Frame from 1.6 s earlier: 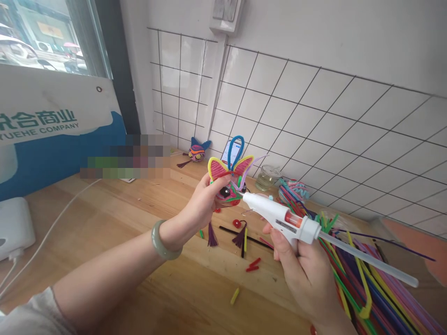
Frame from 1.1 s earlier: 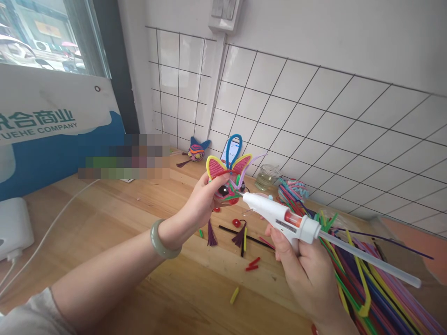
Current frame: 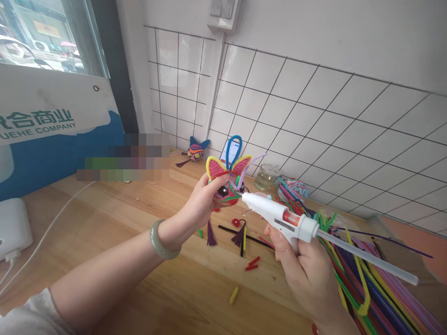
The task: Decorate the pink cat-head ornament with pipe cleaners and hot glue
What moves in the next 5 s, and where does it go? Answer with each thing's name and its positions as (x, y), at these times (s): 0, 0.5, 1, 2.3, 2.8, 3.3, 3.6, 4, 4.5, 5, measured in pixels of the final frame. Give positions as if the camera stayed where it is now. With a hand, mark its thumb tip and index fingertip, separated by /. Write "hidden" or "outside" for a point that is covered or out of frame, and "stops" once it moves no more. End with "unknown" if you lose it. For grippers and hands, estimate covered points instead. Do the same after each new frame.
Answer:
right hand: (274, 229)/(267, 235) (273, 228)/(268, 237) (273, 228)/(265, 232) (268, 231)/(262, 215) (272, 230)/(265, 222) (273, 229)/(266, 230) (274, 229)/(271, 235) (273, 229)/(267, 227) (274, 229)/(265, 218) (272, 229)/(264, 215)

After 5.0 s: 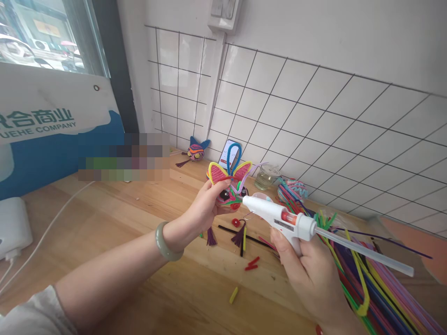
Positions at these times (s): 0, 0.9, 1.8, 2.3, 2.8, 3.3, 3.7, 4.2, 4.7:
pink cat-head ornament: (230, 186) (229, 185) (233, 187) (253, 216) (253, 218) (254, 220) stops
white hot glue gun: (281, 218) (291, 216) (247, 252) (229, 266) stops
long lilac pipe cleaner: (249, 170) (248, 170) (256, 173) (296, 204) (308, 205) (345, 211) (348, 200) (335, 191) (332, 194)
left hand: (232, 182)/(233, 181) (230, 180)/(233, 181) (233, 183)/(236, 185) (254, 208)/(252, 207) (256, 209)/(252, 209) (257, 212)/(252, 211) (260, 213)/(255, 213) (262, 210)/(261, 222) (270, 240)/(265, 230)
right hand: (272, 229)/(264, 216) (284, 229)/(276, 243) unknown

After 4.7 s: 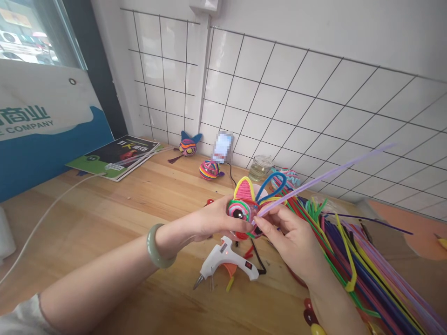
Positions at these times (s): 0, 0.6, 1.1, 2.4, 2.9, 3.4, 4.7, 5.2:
long lilac pipe cleaner: (320, 180) (296, 179) (342, 178) (329, 198) (300, 199) (307, 203) (310, 208) (311, 207)
left hand: (261, 229)/(257, 220) (253, 233)/(252, 220) (253, 231)/(252, 217) (248, 229)/(248, 216) (247, 228)/(247, 216) (246, 226)/(248, 212) (250, 221)/(257, 202) (252, 221)/(257, 199)
right hand: (256, 217)/(255, 222) (257, 215)/(255, 221) (255, 215)/(253, 217) (251, 216)/(249, 219) (258, 211)/(258, 214) (267, 207)/(265, 214) (277, 202)/(279, 215) (275, 203)/(275, 211)

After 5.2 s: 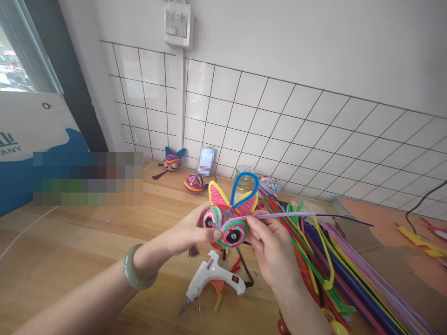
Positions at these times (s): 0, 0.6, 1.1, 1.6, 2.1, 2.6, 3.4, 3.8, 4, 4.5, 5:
long lilac pipe cleaner: (278, 215) (278, 217) (257, 205) (296, 204) (264, 210) (263, 204) (275, 211) (270, 211) stops
right hand: (247, 214)/(251, 222) (247, 215)/(252, 222) (245, 214)/(246, 218) (237, 219)/(240, 210) (238, 224)/(242, 215) (237, 225)/(239, 214) (244, 215)/(247, 217) stops

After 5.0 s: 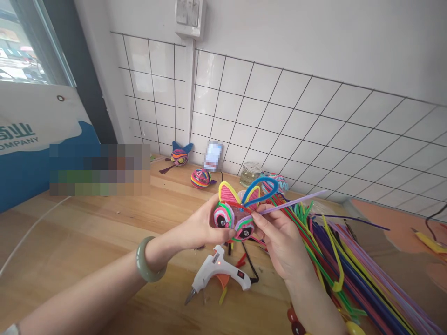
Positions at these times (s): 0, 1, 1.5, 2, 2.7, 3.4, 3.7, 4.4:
pink cat-head ornament: (235, 215) (233, 214) (232, 213) (232, 212) (229, 209) (213, 187) (212, 190) (214, 190)
white hot glue gun: (215, 266) (215, 266) (215, 266) (215, 266) (215, 266) (214, 269) (213, 269) (274, 210)
long lilac pipe cleaner: (282, 206) (279, 206) (279, 206) (294, 205) (323, 219) (235, 144) (249, 141) (257, 154)
left hand: (241, 233)/(238, 206) (239, 230)/(237, 208) (244, 236)/(238, 208) (241, 234)/(237, 204) (237, 230)/(230, 191) (210, 196)/(219, 189) (210, 199)/(220, 190) (219, 203)/(220, 192)
right hand: (252, 212)/(255, 213) (249, 212)/(252, 214) (249, 213)/(252, 215) (257, 215)/(254, 210) (257, 223)/(248, 218) (224, 267)/(226, 267) (223, 280)/(232, 278) (277, 216)/(286, 243)

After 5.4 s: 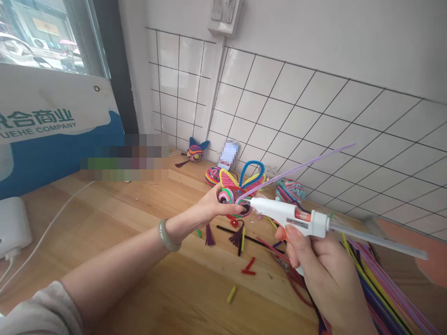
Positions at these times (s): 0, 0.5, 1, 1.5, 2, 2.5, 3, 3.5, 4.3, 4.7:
pink cat-head ornament: (236, 195) (237, 195) (237, 195) (238, 194) (237, 194) (237, 194) (236, 192) (228, 187) (247, 210) (251, 214)
white hot glue gun: (292, 218) (292, 218) (292, 219) (292, 219) (291, 219) (293, 217) (312, 213) (291, 236) (230, 279) (230, 279)
long lilac pipe cleaner: (293, 169) (292, 174) (290, 175) (291, 173) (288, 176) (288, 174) (284, 167) (267, 161) (312, 202) (316, 225)
left hand: (245, 210)/(242, 191) (246, 211)/(242, 191) (245, 212)/(242, 191) (245, 212)/(242, 192) (245, 211)/(242, 193) (244, 211)/(242, 192) (242, 207)/(242, 191) (236, 197)/(233, 187) (252, 228)/(250, 207) (256, 234)/(254, 211)
right hand: (289, 229)/(284, 242) (287, 230)/(285, 238) (288, 229)/(284, 239) (287, 229)/(283, 237) (286, 227)/(285, 236) (288, 227)/(283, 235) (317, 215)/(303, 229) (294, 223)/(283, 260) (280, 232)/(264, 216) (278, 229)/(264, 220)

